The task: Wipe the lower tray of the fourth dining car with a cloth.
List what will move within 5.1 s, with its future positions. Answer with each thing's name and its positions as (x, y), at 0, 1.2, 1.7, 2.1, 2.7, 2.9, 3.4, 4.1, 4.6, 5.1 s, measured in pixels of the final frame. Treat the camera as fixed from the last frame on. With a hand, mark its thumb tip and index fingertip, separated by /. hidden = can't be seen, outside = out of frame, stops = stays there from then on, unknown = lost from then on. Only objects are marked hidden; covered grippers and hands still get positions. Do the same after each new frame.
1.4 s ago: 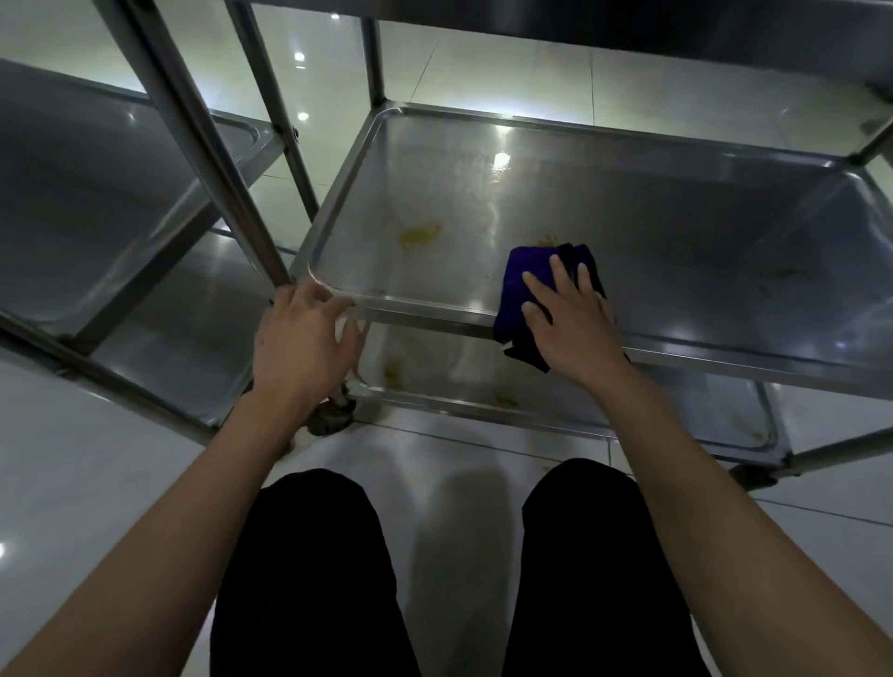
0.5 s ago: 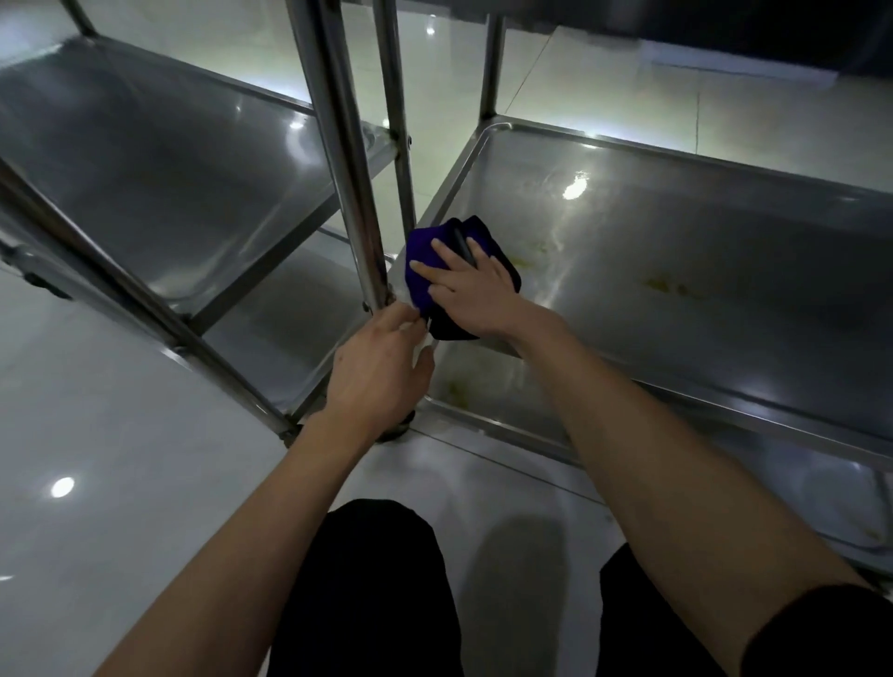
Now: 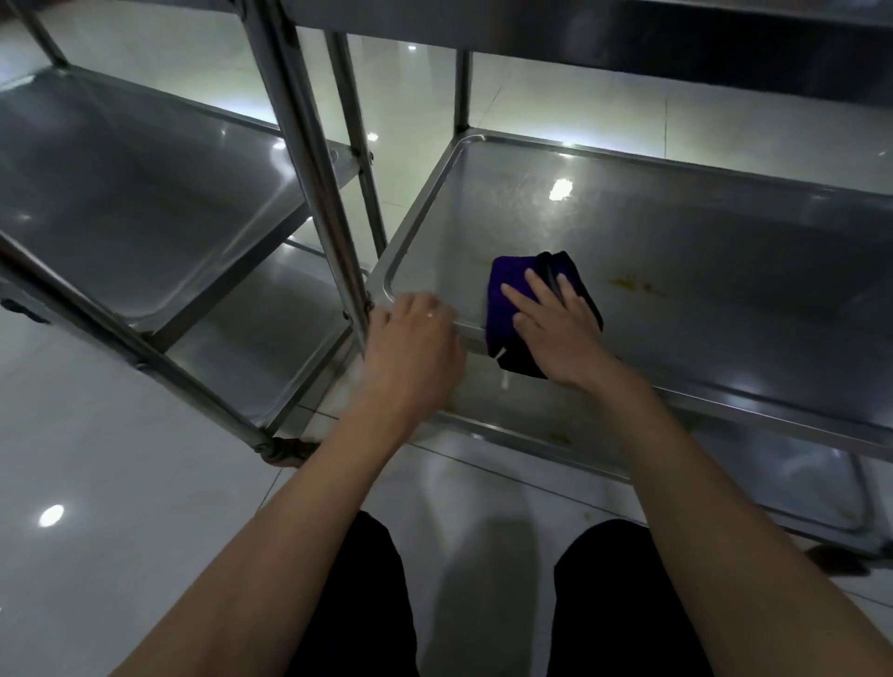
dark purple folded cloth: (540, 310) (670, 370) (794, 382) (799, 376) (650, 314) (585, 290) (461, 247) (636, 314) (739, 337) (608, 287)
left hand: (456, 331)/(447, 321) (561, 356)/(539, 369) (567, 360)/(544, 373) (566, 361)/(544, 357) (495, 335)/(467, 332) (476, 326)/(458, 311) (447, 316)/(425, 309) (570, 332)/(554, 334) (535, 335)/(523, 317) (464, 333)/(451, 309)
right hand: (517, 311)/(504, 285) (657, 370)/(640, 334) (783, 384)/(770, 341) (777, 372)/(767, 325) (622, 307)/(621, 271) (558, 286)/(558, 253) (432, 251)/(424, 226) (626, 304)/(618, 275) (719, 322)/(715, 289) (577, 280)/(584, 249)

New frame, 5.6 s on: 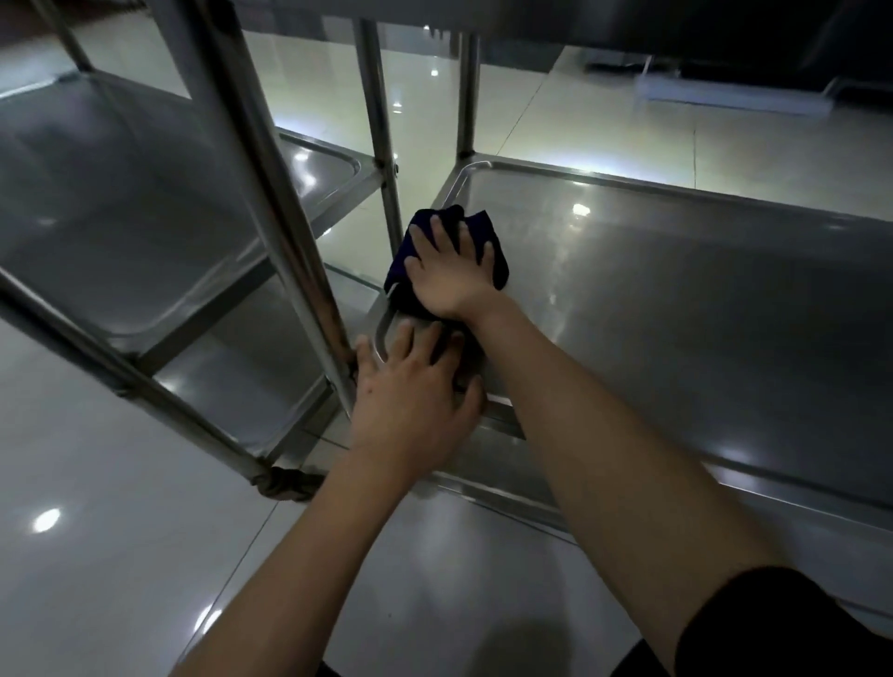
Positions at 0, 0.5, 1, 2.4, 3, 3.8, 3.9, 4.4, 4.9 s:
dark purple folded cloth: (448, 260) (594, 289) (807, 339) (749, 525) (796, 545) outside outside outside (852, 443)
left hand: (477, 373)/(460, 334) (482, 376)/(459, 358) (678, 380)/(644, 374) (607, 432)/(582, 387) (725, 471)/(678, 457) outside/(854, 548) (890, 591)/(856, 551) outside/(880, 542) (801, 524)/(766, 481)
right hand: (411, 258)/(415, 227) (570, 286)/(565, 255) (797, 334)/(787, 302) (734, 527)/(723, 458) (753, 535)/(761, 464) outside outside outside (810, 430)/(808, 380)

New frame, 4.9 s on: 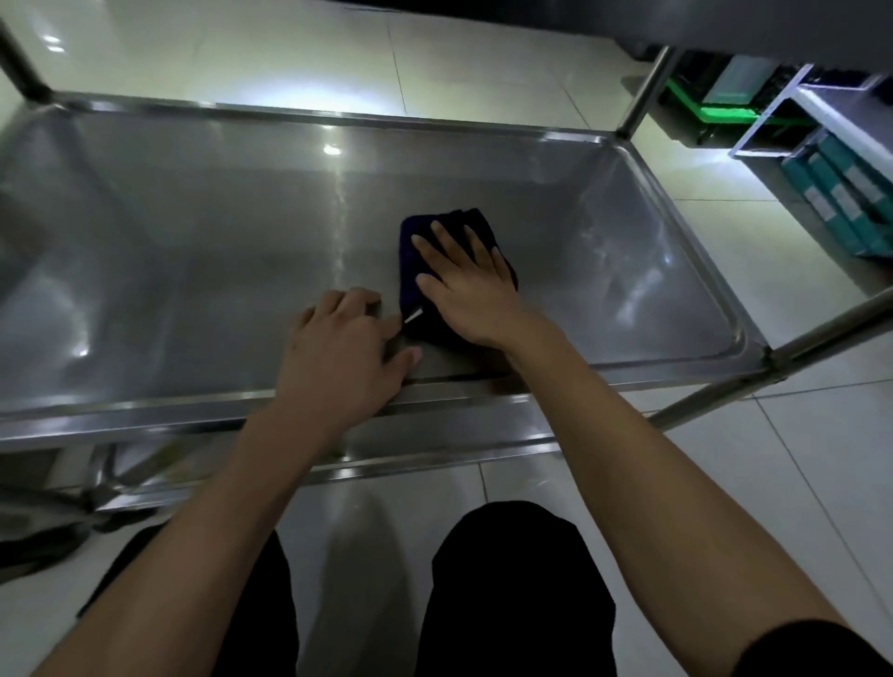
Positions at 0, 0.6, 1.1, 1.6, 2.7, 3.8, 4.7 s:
dark purple folded cloth: (453, 274) (537, 267) (668, 255) (594, 261) (605, 230) (578, 334) (521, 286)
left hand: (414, 348)/(397, 327) (450, 309)/(428, 303) (490, 323)/(466, 325) (494, 338)/(483, 321) (433, 330)/(416, 299) (439, 317)/(416, 304) (378, 313)/(380, 286)
right hand: (421, 275)/(418, 235) (518, 266)/(516, 231) (666, 252)/(666, 227) (579, 254)/(580, 225) (601, 227)/(599, 205) (538, 355)/(562, 311) (471, 320)/(496, 271)

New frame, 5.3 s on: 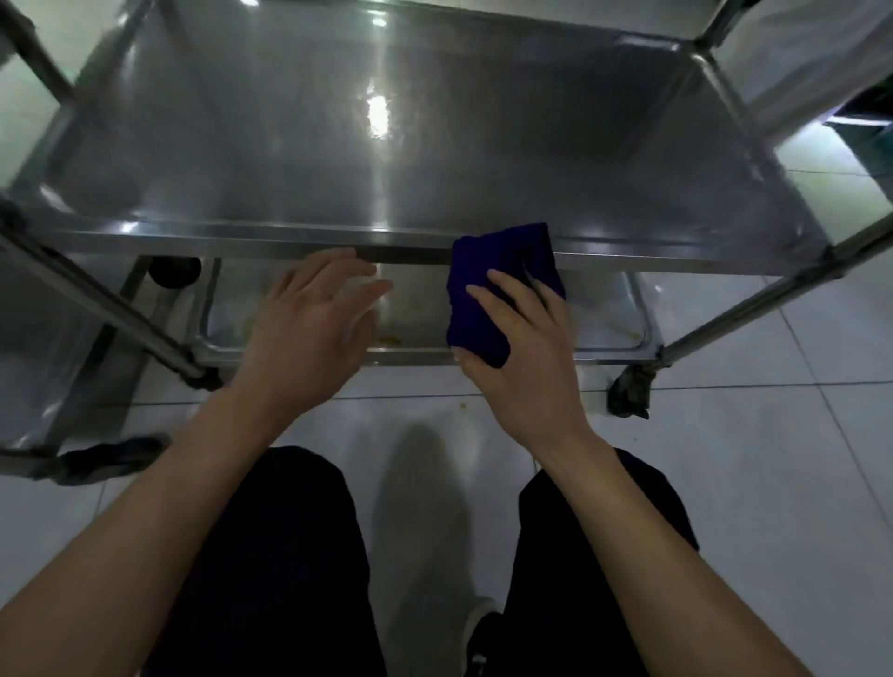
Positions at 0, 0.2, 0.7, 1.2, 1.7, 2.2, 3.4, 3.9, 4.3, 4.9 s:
dark purple folded cloth: (502, 290) (437, 314) (425, 311) (426, 333) (384, 328) (314, 317) (302, 314) (432, 323) (496, 326) (416, 308)
left hand: (365, 308)/(379, 281) (314, 348)/(327, 323) (312, 376)/(317, 354) (279, 386)/(275, 357) (258, 380)/(256, 358) (208, 386)/(209, 370) (220, 375)/(213, 359) (340, 351)/(323, 358) (354, 352)/(336, 363) (309, 347)/(308, 334)
right hand: (457, 347)/(474, 288) (400, 360)/(415, 309) (404, 326)/(425, 295) (412, 338)/(421, 315) (365, 334)/(370, 307) (291, 323)/(292, 293) (283, 326)/(273, 299) (417, 331)/(415, 302) (480, 328)/(485, 303) (394, 308)/(397, 280)

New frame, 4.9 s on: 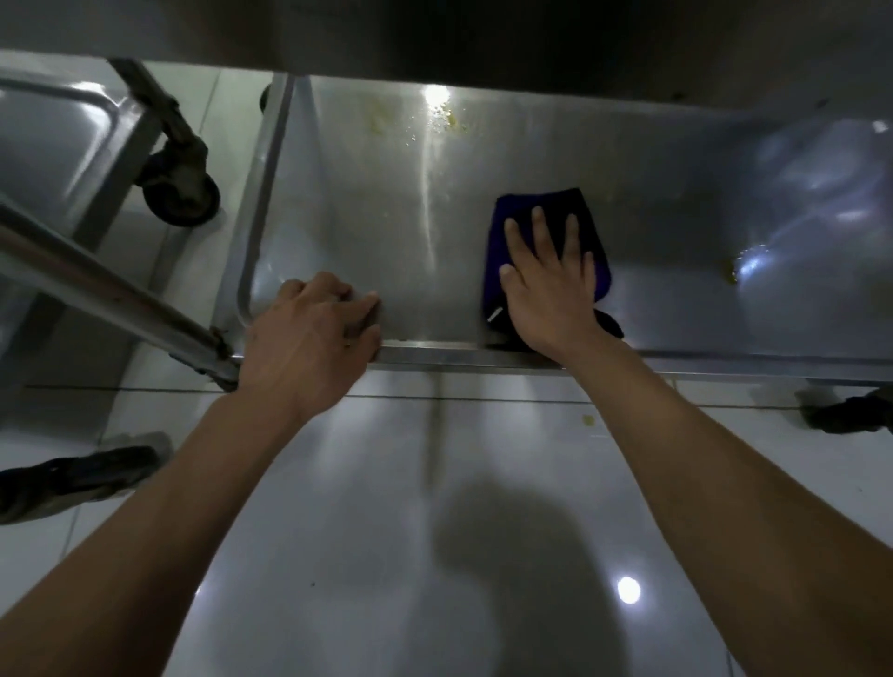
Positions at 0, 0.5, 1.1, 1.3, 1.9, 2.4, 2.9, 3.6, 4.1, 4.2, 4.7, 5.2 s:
dark purple folded cloth: (546, 265) (391, 220) (425, 206) (531, 222) (679, 249) (498, 211) (528, 286) (617, 319) (637, 319) (668, 313) (860, 305) outside
left hand: (373, 323)/(371, 301) (322, 316)/(321, 285) (325, 318)/(321, 283) (354, 308)/(348, 297) (507, 305)/(501, 280) (438, 294)/(428, 256) (423, 303)/(390, 251) (428, 306)/(406, 269) (584, 367)/(565, 356) (604, 360)/(576, 363) (705, 341)/(682, 336) (692, 348)/(688, 333)
right hand: (510, 263)/(514, 217) (363, 231)/(351, 186) (406, 218)/(379, 184) (511, 227)/(489, 193) (658, 250)/(645, 213) (470, 227)/(451, 188) (508, 309)/(488, 264) (618, 341)/(594, 295) (617, 335)/(606, 284) (651, 324)/(639, 276) (856, 304)/(845, 264) outside

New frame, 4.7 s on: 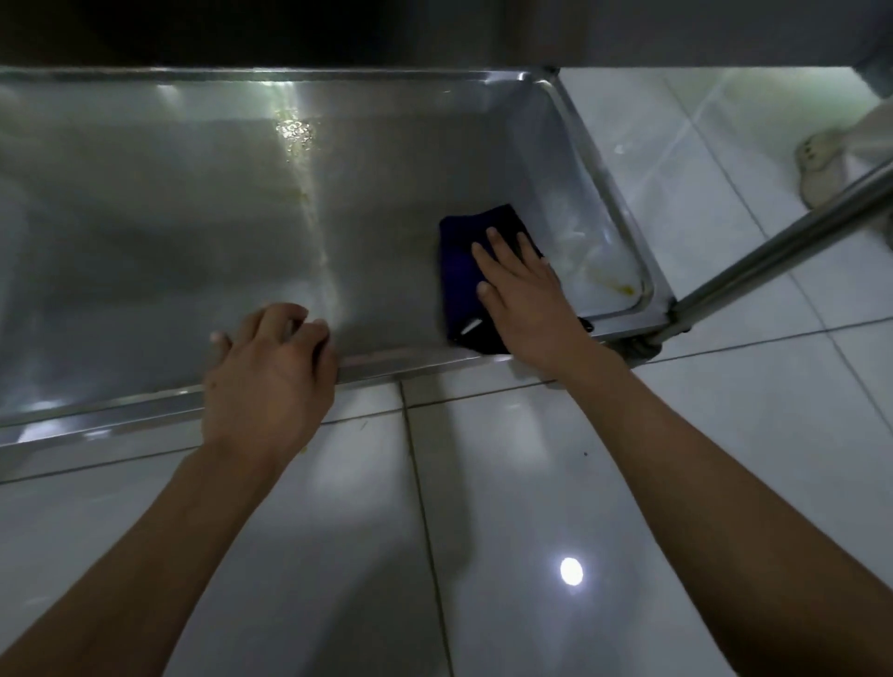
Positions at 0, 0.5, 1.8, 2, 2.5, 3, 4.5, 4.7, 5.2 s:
dark purple folded cloth: (497, 279) (588, 266) (501, 276) (538, 271) (394, 230) (167, 222) (408, 344) (385, 353) (366, 359)
left hand: (321, 346)/(313, 344) (307, 356)/(311, 340) (202, 368)/(212, 361) (219, 362)/(221, 351) (199, 334)/(192, 302) (161, 349)/(135, 315) (328, 329)/(314, 310) (266, 350)/(268, 363) (228, 383)/(237, 399)
right hand: (485, 280)/(479, 241) (571, 262)/(573, 225) (502, 282)/(506, 239) (527, 271)/(530, 230) (366, 228)/(369, 186) (140, 235)/(119, 200) (373, 371)/(374, 319) (337, 401)/(343, 335) (368, 412)/(352, 358)

